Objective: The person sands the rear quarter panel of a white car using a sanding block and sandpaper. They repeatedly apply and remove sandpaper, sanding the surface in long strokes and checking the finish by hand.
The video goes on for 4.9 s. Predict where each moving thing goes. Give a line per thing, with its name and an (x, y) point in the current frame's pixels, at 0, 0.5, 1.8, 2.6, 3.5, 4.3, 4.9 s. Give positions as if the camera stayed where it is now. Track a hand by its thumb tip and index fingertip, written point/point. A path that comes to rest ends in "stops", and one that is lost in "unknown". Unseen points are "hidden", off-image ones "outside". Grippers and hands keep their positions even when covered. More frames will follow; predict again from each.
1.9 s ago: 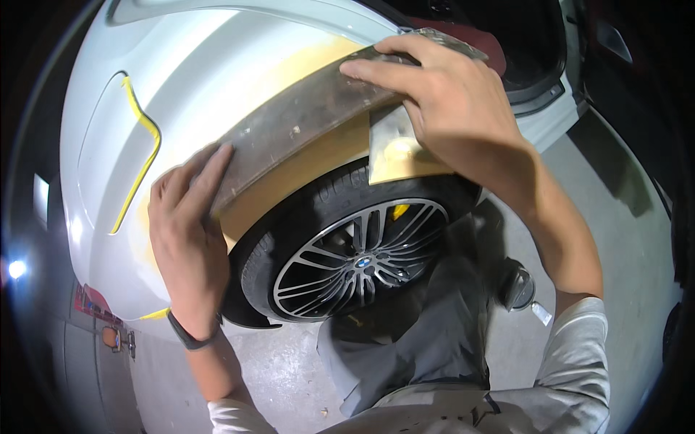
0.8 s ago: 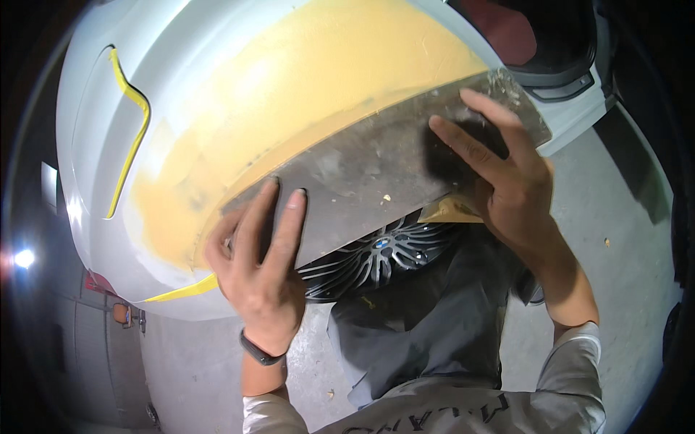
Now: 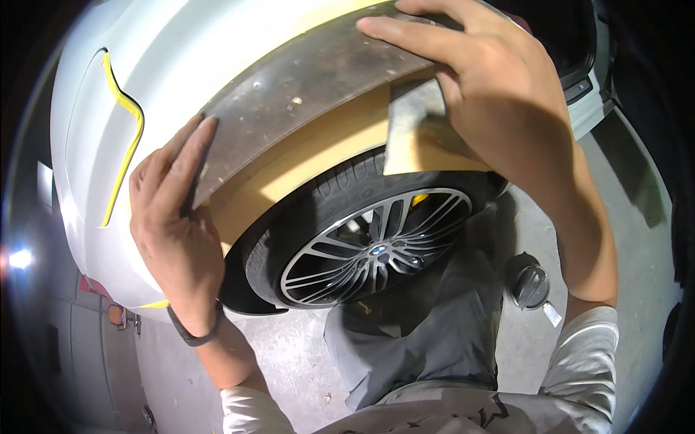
long dark metal filler blade: (320, 74) (373, 180) (346, 121) (488, 258) (503, 283) (471, 292) (474, 296)
small metal filler spreader: (421, 136) (434, 218) (429, 180) (554, 282) (518, 317) (216, 101) outside
left hand: (184, 198)/(209, 120) (290, 239)/(303, 209) (234, 213)/(243, 159) (406, 296)/(417, 279) (458, 332)/(472, 301) (433, 339)/(445, 313) (435, 340)/(449, 316)
right hand: (442, 70)/(393, 22) (465, 169)/(420, 140) (468, 105)/(400, 76) (579, 235)/(575, 216) (519, 350)/(503, 337) (251, 106)/(222, 105) outside

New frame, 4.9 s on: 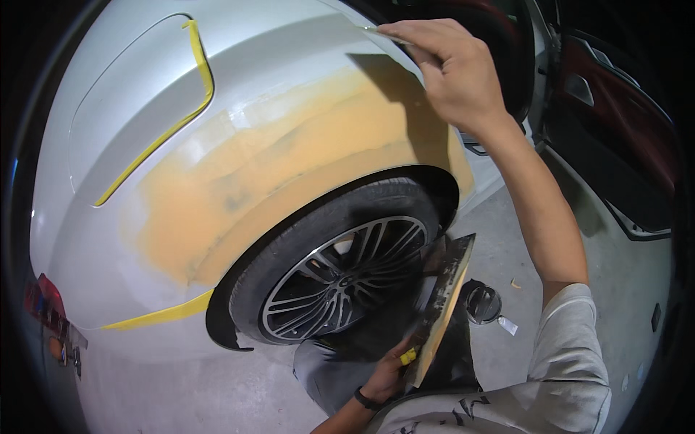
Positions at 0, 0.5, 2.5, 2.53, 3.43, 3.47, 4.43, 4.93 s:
long dark metal filler blade: (442, 309) (438, 316) (387, 344) (389, 341) (397, 320) (399, 320) (476, 281) (517, 241)
small metal filler spreader: (386, 35) (378, 80) (407, 174) (419, 168) (438, 231) (456, 234) (548, 272) (525, 272)
left hand: (415, 354)/(421, 333) (409, 359)/(415, 339) (371, 378)/(372, 357) (371, 380)/(373, 357) (372, 374)/(381, 350) (374, 372)/(384, 348) (418, 318)/(433, 287) (491, 263)/(498, 238)
right hand: (413, 45)/(376, 31) (412, 81)/(390, 67) (410, 205)/(415, 171) (416, 201)/(424, 168) (452, 239)/(451, 225) (464, 236)/(463, 222) (559, 274)/(560, 258) (532, 264)/(529, 252)

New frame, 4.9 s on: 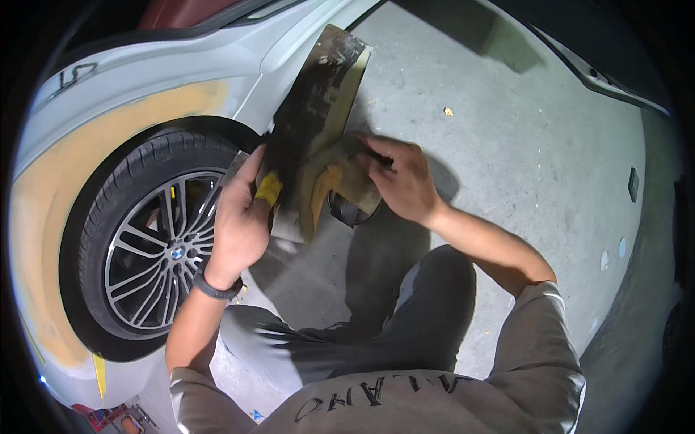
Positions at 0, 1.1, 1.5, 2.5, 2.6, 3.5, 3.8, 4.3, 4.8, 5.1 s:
long dark metal filler blade: (315, 132) (181, 250) (179, 260) (173, 262) (174, 260) (182, 256) stops
small metal filler spreader: (353, 176) (167, 131) (112, 150) (128, 169) (128, 155) (134, 122) (141, 134) (145, 152) (136, 142) (137, 145)
left hand: (258, 200)/(266, 148) (132, 287)/(132, 278) (131, 297)/(133, 283) (131, 302)/(133, 283) stops
right hand: (365, 158)/(357, 136) (175, 143)/(169, 128) (129, 172)/(109, 153) (134, 189)/(121, 169) (134, 183)/(121, 164) (150, 144)/(134, 125) (154, 153)/(139, 133) (154, 171)/(140, 153) (145, 172)/(134, 157) (146, 175)/(134, 158)

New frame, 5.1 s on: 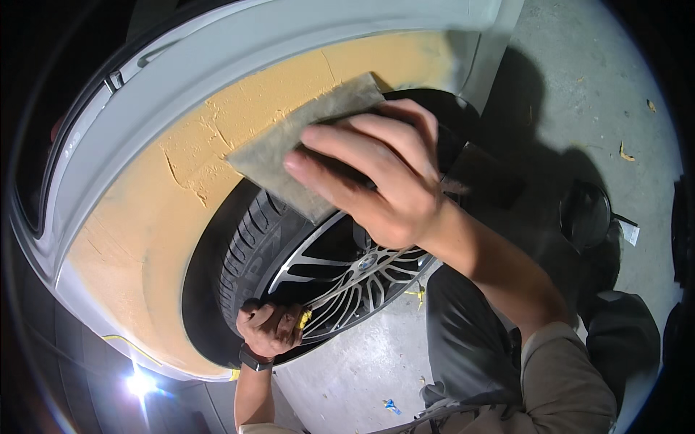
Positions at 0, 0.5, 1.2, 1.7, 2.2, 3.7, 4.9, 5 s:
long dark metal filler blade: (369, 271) (366, 271) (367, 274) (368, 273) (374, 267) (371, 270) (380, 261) (334, 289)
small metal filler spreader: (304, 146) (268, 119) (312, 156) (334, 159) (341, 90) (350, 138) (417, 208) (392, 310)
left hand: (295, 326)/(297, 307) (297, 324)/(299, 306) (296, 326)/(297, 308) (294, 327)/(295, 307) (292, 325)/(293, 309) (291, 324)/(291, 308) (290, 317)/(291, 303) (289, 313)/(292, 302)
right hand: (331, 194)/(302, 169) (312, 160)/(270, 128) (336, 179)/(303, 151) (341, 190)/(320, 171) (367, 131)/(336, 106) (357, 171)/(328, 145) (432, 216)/(420, 187) (411, 317)/(402, 297)

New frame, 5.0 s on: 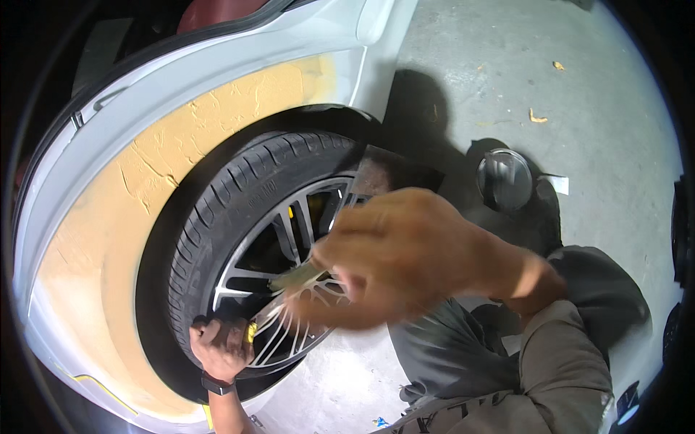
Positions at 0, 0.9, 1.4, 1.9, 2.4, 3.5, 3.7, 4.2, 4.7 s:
long dark metal filler blade: (277, 306) (328, 227) (287, 189) (236, 153) (252, 186) (262, 202) (252, 196) (252, 209) (212, 162)
small metal filler spreader: (302, 277) (383, 302) (382, 198) (315, 184) (328, 204) (332, 221) (328, 209) (323, 223) (303, 194)
left hand: (241, 336)/(241, 324) (241, 350)/(233, 346) (221, 279)/(220, 222) (145, 260)/(175, 181) (173, 274)/(194, 209) (193, 291)/(204, 233) (185, 283)/(195, 224) (189, 295)/(197, 235) (130, 288)/(146, 187)
right hand: (322, 282)/(306, 262) (345, 286)/(299, 249) (387, 161)/(334, 121) (337, 145)/(283, 98) (345, 161)/(290, 123) (347, 184)/(294, 145) (345, 160)/(293, 126) (337, 175)/(288, 146) (317, 142)/(267, 100)

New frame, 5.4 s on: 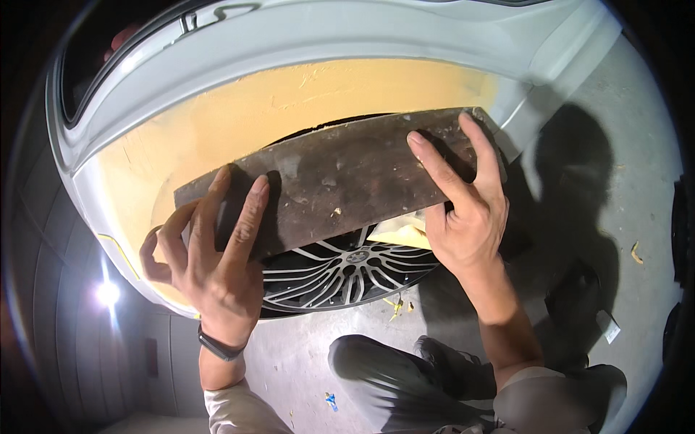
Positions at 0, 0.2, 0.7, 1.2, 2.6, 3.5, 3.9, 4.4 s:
long dark metal filler blade: (339, 179) (332, 144) (327, 132) (340, 179) (319, 127) (324, 138) (336, 183) (317, 122)
small metal filler spreader: (402, 231) (403, 211) (396, 200) (402, 233) (390, 200) (391, 209) (396, 236) (389, 199)
left hand: (223, 237)/(261, 179) (214, 205)/(238, 150) (189, 213)/(236, 132) (219, 235)/(250, 176) (180, 191)/(230, 126) (184, 193)/(221, 136) (224, 240)/(256, 183) (166, 187)/(217, 120)
right hand: (442, 187)/(409, 134) (444, 164)/(420, 107) (436, 158)/(411, 99) (442, 190)/(413, 133) (427, 151)/(410, 98) (422, 163)/(405, 104) (433, 194)/(405, 142) (419, 152)/(402, 90)

